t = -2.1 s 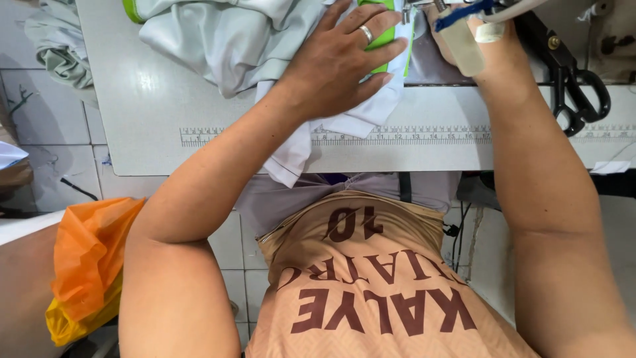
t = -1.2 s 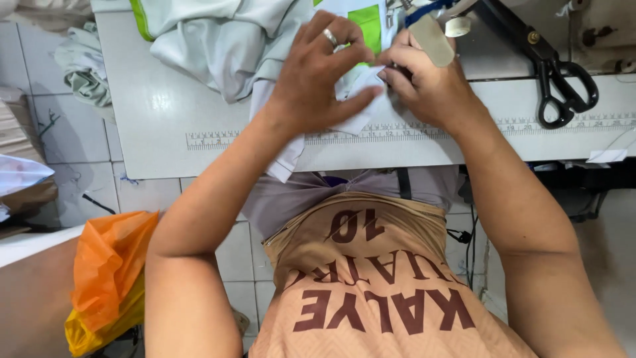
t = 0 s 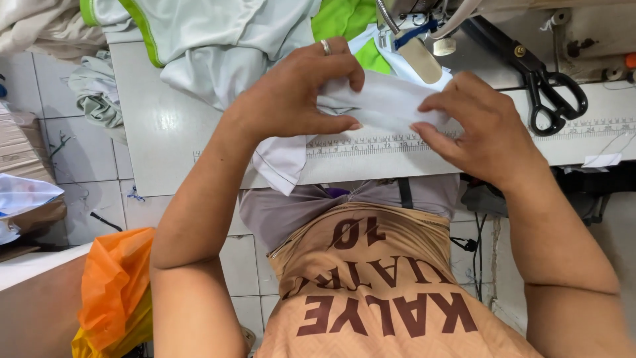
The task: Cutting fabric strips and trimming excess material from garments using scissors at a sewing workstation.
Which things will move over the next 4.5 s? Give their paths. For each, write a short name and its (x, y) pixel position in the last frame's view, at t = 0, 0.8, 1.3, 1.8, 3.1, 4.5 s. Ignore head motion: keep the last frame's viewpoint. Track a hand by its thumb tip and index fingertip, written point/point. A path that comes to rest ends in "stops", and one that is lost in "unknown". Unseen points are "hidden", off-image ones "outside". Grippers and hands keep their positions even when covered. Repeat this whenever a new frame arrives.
black tailor scissors: (529, 66) (529, 66) (529, 66) (506, 35) (431, 147) (458, 141)
white fabric strip: (388, 102) (357, 146) (302, 44) (291, 26) (367, 87) (363, 85)
left hand: (355, 123)/(356, 93) (334, 156)/(342, 127) (236, 59)/(217, 64) (207, 12)/(197, 22) (359, 154)/(410, 131) (352, 148)/(392, 128)
right hand: (415, 126)/(424, 107) (378, 162)/(375, 140) (458, 114)/(465, 85) (494, 42)/(510, 32) (405, 165)/(393, 161) (430, 146)/(445, 153)

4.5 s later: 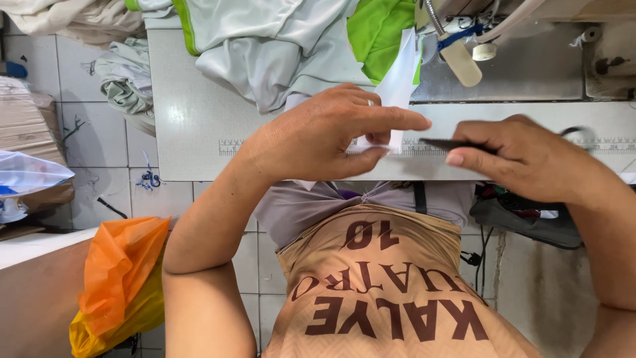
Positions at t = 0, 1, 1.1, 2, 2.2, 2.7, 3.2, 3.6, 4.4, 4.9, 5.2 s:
black tailor scissors: (482, 149) (567, 104) stops
pale jersey with green panels: (288, 50) (288, 50) (288, 50) (288, 50) (288, 50) (288, 50) (288, 50) (288, 50) (321, 72) (336, 71) (340, 69)
white fabric strip: (397, 87) (417, 68) (411, 75) (430, 140) (424, 121) (433, 153) (434, 122) (435, 111) (405, 101) (411, 93) (415, 110)
left hand: (381, 148)/(423, 130) (416, 154)/(403, 157) (420, 157)/(407, 160) (414, 138)/(408, 135) (401, 127)/(408, 106) (418, 153)/(417, 146) (423, 119)/(415, 110) (350, 76)/(395, 53) (367, 177)/(352, 196) (387, 190)/(386, 184) (390, 183)/(379, 179)
right hand: (451, 153)/(465, 161) (488, 216)/(490, 217) (415, 157)/(416, 124) (437, 167)/(464, 156) (449, 151)/(459, 130) (441, 183)/(444, 169) (443, 138)/(458, 127) (441, 188)/(438, 181) (385, 195)/(382, 206) (393, 193)/(386, 195) (396, 199)/(389, 196)

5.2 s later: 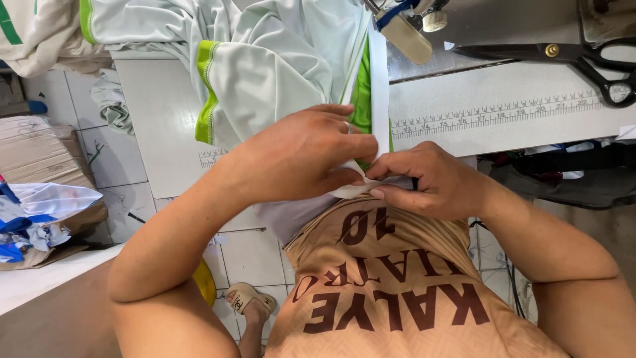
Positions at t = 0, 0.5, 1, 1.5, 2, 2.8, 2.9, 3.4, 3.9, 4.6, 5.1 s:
pale jersey with green panels: (278, 70) (279, 74) (297, 62) (278, 78) (279, 75) (263, 84) (260, 79) (244, 71) (226, 66) (266, 66) (267, 68)
white fabric strip: (379, 94) (361, 114) (359, 99) (381, 95) (383, 96) (378, 67) (379, 61) (373, 55) (366, 54) (365, 74) (366, 75)
left hand: (362, 177)/(349, 174) (344, 200)/(343, 204) (357, 202)/(353, 200) (369, 199)/(371, 207) (365, 196)/(364, 204) (370, 114)/(370, 118) (369, 110)/(367, 115) (361, 86)/(362, 90) (350, 65)/(339, 68) (356, 148)/(336, 139) (362, 165)/(353, 154)
right hand: (374, 191)/(367, 188) (377, 103)/(368, 90) (354, 100)/(352, 96) (387, 129)/(385, 131) (391, 130)/(385, 129) (390, 128)/(394, 131) (387, 124)/(391, 127) (378, 99)/(381, 99) (376, 74)/(379, 77) (367, 128)/(352, 117) (358, 146)/(357, 142)

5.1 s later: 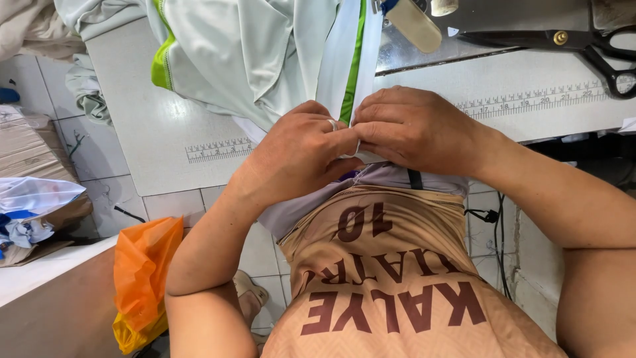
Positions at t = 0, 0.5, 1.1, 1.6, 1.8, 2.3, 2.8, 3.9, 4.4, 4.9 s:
pale jersey with green panels: (258, 55) (259, 56) (261, 57) (261, 58) (263, 58) (272, 73) (267, 76) (254, 68) (247, 62) (342, 55)
white fabric strip: (366, 62) (365, 59) (366, 61) (366, 64) (366, 65) (376, 79) (380, 84) (377, 71) (376, 54) (370, 42)
left hand: (360, 159)/(351, 147) (358, 153)/(351, 136) (347, 147)/(335, 146) (357, 154)/(349, 145) (360, 157)/(359, 143) (375, 180)/(371, 169) (368, 121)/(374, 95) (353, 81)/(375, 64) unknown
right hand: (357, 139)/(356, 135) (363, 139)/(353, 122) (360, 139)/(352, 126) (359, 144)/(354, 136) (361, 146)/(352, 137) (379, 163)/(371, 160) (382, 157)/(383, 160) (378, 106)/(380, 110) (374, 75)/(377, 77) (379, 54)/(377, 57)

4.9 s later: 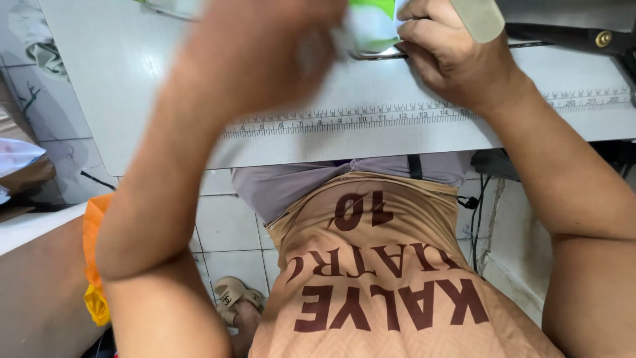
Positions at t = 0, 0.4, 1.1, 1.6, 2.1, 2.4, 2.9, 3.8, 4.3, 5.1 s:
black tailor scissors: (600, 39) (600, 39) (600, 39) (600, 39) (600, 39) (600, 39) (600, 39) (600, 39) (600, 39) (519, 112)
pale jersey with green panels: (366, 25) (259, 60) (260, 52) (255, 41) (273, 57) (267, 64) (258, 58) (249, 41) (265, 48) (297, 61)
white fabric strip: (399, 12) (413, 26) (425, 46) (433, 44) (424, 43) (413, 44) (413, 44) (416, 18) (407, 44) (407, 44)
left hand: (344, 77)/(344, 93) (398, 85)/(399, 87) (391, 51)/(384, 74) (387, 50)/(382, 65) (390, 100)/(402, 105) (393, 103)/(403, 108) (397, 68)/(400, 78) (389, 36)/(387, 29) unknown
right hand: (409, 28)/(405, 31) (407, 100)/(396, 106) (397, 124)/(399, 121) (391, 125)/(391, 121) (408, 127)/(412, 133) (407, 127)/(411, 134) (407, 108)/(414, 106) (409, 84)/(415, 63) (476, 86)/(494, 68) (383, 133)/(407, 123)

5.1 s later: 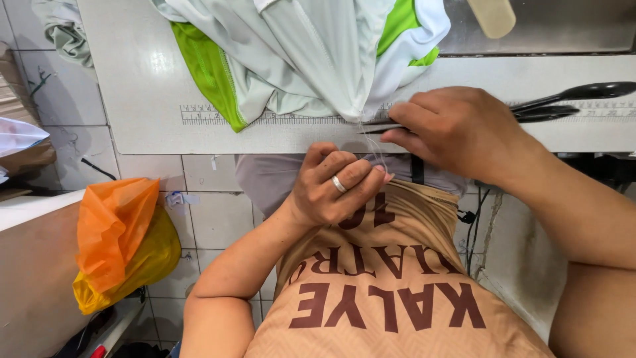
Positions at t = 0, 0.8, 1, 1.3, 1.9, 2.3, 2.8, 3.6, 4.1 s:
black tailor scissors: (517, 114) (520, 129) (525, 126) (508, 122) (501, 124) (525, 121) (546, 27) (635, 45) (635, 45)
pale jersey with green panels: (308, 55) (306, 60) (306, 60) (306, 60) (306, 60) (306, 60) (306, 60) (309, 81) (273, 41)
white fabric strip: (422, 35) (422, 35) (422, 35) (422, 35) (422, 35) (422, 35) (422, 35) (449, 34) (443, 38)
left hand: (388, 173)/(378, 174) (363, 159)/(325, 163) (369, 132)/(341, 137) (350, 141)/(344, 149) (353, 142)/(349, 148) (373, 146)/(358, 130) (385, 178)/(384, 183) (208, 83)/(240, 49) (364, 191)/(384, 112)
right hand: (386, 133)/(409, 124) (401, 154)/(422, 148) (405, 138)/(423, 126) (388, 137)/(410, 128) (388, 139)/(404, 125) (411, 136)/(422, 127) (514, 20)/(537, 8) (410, 139)/(401, 143) (387, 154)/(381, 156)

